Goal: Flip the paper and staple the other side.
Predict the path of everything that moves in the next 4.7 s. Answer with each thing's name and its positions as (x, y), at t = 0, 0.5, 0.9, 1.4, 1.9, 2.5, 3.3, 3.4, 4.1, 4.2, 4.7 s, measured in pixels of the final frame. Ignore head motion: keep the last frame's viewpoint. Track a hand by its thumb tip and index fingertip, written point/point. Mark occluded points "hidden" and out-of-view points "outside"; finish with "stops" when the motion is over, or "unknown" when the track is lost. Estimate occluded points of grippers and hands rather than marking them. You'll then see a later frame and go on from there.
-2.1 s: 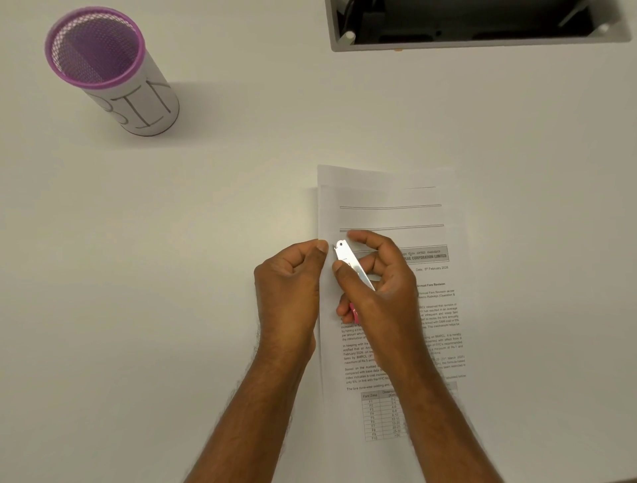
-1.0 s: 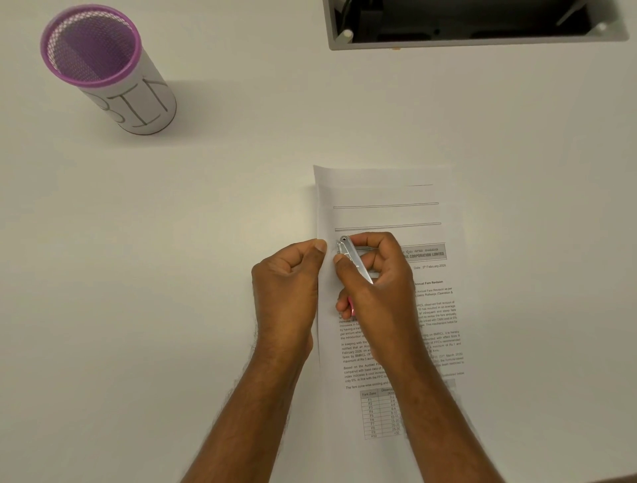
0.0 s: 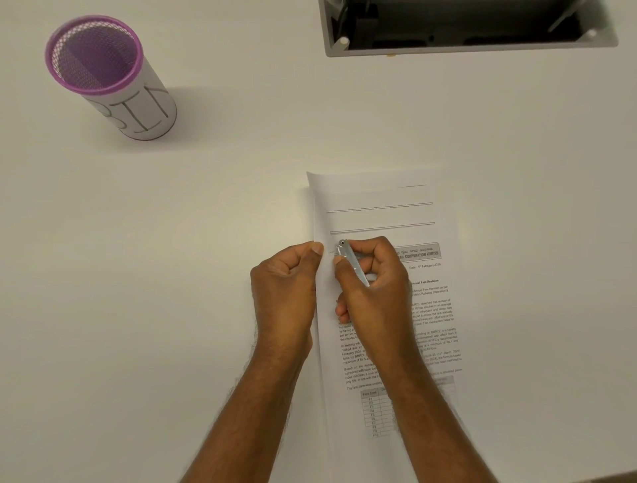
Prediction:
right hand: (340, 254)/(347, 248) (335, 260)/(341, 253) (340, 257)/(346, 253) (339, 256)/(344, 252) (341, 265)/(355, 245) (328, 261)/(333, 246) (333, 272)/(331, 254) (333, 272)/(331, 255) (333, 274)/(336, 254) (333, 271)/(339, 250) (326, 274)/(329, 255)

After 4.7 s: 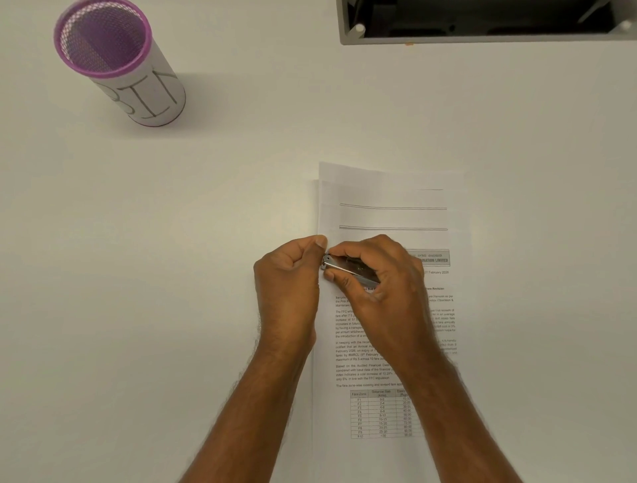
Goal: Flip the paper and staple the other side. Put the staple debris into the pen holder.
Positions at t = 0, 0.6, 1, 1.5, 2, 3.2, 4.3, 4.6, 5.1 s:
silver and pink stapler: (353, 271) (362, 270) (356, 265) (348, 265) (347, 264) (420, 249) (474, 244) stops
small metal staple: hidden hidden hidden hidden hidden hidden hidden (337, 234) (310, 214)
left hand: (321, 235)/(330, 235) (320, 233)/(331, 237) (319, 233)/(328, 235) (316, 232)/(324, 234) (314, 233)/(323, 240) (311, 240)/(314, 266) (318, 260)/(297, 236) (317, 260)/(297, 235) (289, 233)/(261, 200)
right hand: (330, 269)/(335, 251) (342, 262)/(345, 242) (339, 254)/(342, 236) (335, 255)/(344, 239) (339, 250)/(343, 235) (405, 244)/(425, 230) (340, 241)/(351, 221) (338, 236)/(345, 224) (312, 209)/(316, 213)

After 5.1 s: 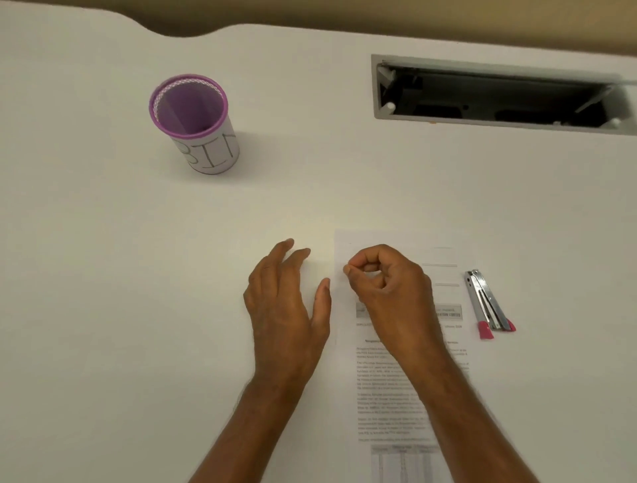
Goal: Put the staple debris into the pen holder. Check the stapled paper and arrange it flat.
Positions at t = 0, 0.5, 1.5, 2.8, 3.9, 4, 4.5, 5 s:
stack of printed paper sheets: (412, 373) (412, 373) (412, 373) (412, 373) (423, 381) (424, 385) (451, 380) outside
small metal staple: (346, 266) (198, 75) hidden hidden hidden hidden hidden hidden
left hand: (323, 280)/(301, 249) (236, 144)/(148, 113) (378, 300)/(364, 258) (391, 309)/(377, 275) (395, 311)/(381, 277) (396, 312)/(382, 278) (391, 282)/(318, 240) (547, 79)/(589, 57)
right hand: (348, 262)/(352, 266) (198, 74)/(204, 66) (430, 290)/(434, 271) (458, 311)/(490, 301) (448, 311)/(461, 315) (442, 314)/(450, 316) (491, 334)/(497, 308) outside

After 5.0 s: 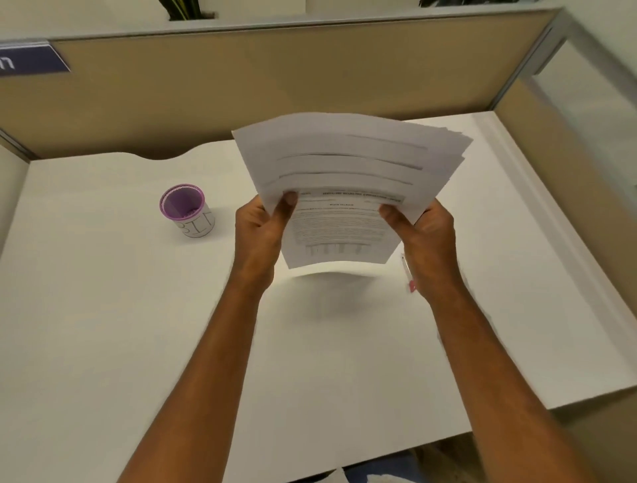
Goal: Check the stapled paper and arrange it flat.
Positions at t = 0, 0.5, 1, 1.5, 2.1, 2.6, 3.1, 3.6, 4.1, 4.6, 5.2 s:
silver and pink stapler: (408, 275) (408, 275) (408, 275) (408, 275) (417, 268) (354, 240) (346, 218) (338, 217) (332, 235) (333, 242) (365, 217)
stack of printed paper sheets: (343, 199) (339, 227) (337, 227) (338, 236) (331, 299) (338, 298) (341, 290) (340, 290) (338, 291) (339, 296) (336, 286)
left hand: (293, 190)/(302, 183) (300, 215)/(300, 198) (293, 210)/(302, 202) (286, 205)/(297, 200) (298, 255)/(304, 258) (302, 249)/(313, 260) (315, 246)/(323, 258) (313, 246)/(320, 257) (317, 248)/(320, 259) (317, 249)/(319, 254) (310, 257)/(312, 267)
right hand: (383, 207)/(392, 189) (365, 234)/(380, 215) (372, 222)/(381, 207) (397, 257)/(402, 233) (412, 270)/(426, 258) (344, 243)/(344, 215) (337, 227)/(341, 205) (336, 222)/(334, 203) (326, 245)/(321, 223) (325, 244)/(325, 235) (351, 220)/(358, 204)

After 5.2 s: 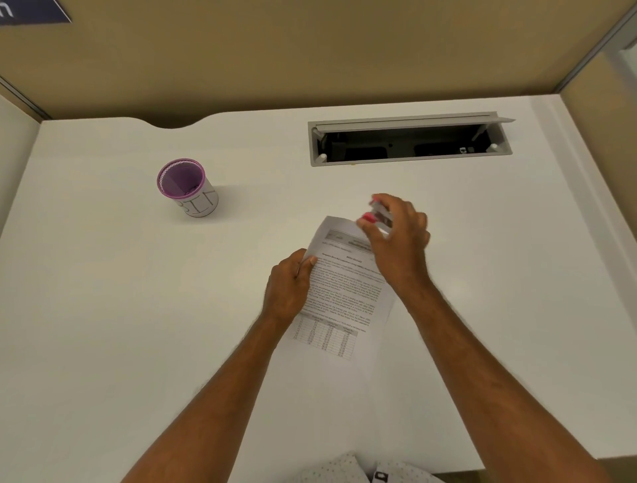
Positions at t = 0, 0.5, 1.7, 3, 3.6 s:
silver and pink stapler: (379, 216) (437, 302) (440, 315) stops
stack of printed paper sheets: (338, 291) (335, 293) (340, 233) (311, 243) (312, 244)
left hand: (311, 255)/(314, 266) (297, 259)/(305, 266) (287, 230)/(295, 216) (276, 267)/(260, 274) (287, 271)/(270, 245)
right hand: (362, 219)/(374, 200) (423, 306)/(442, 296) (387, 252)/(388, 234) (362, 286)/(366, 269) (356, 279)/(368, 252)

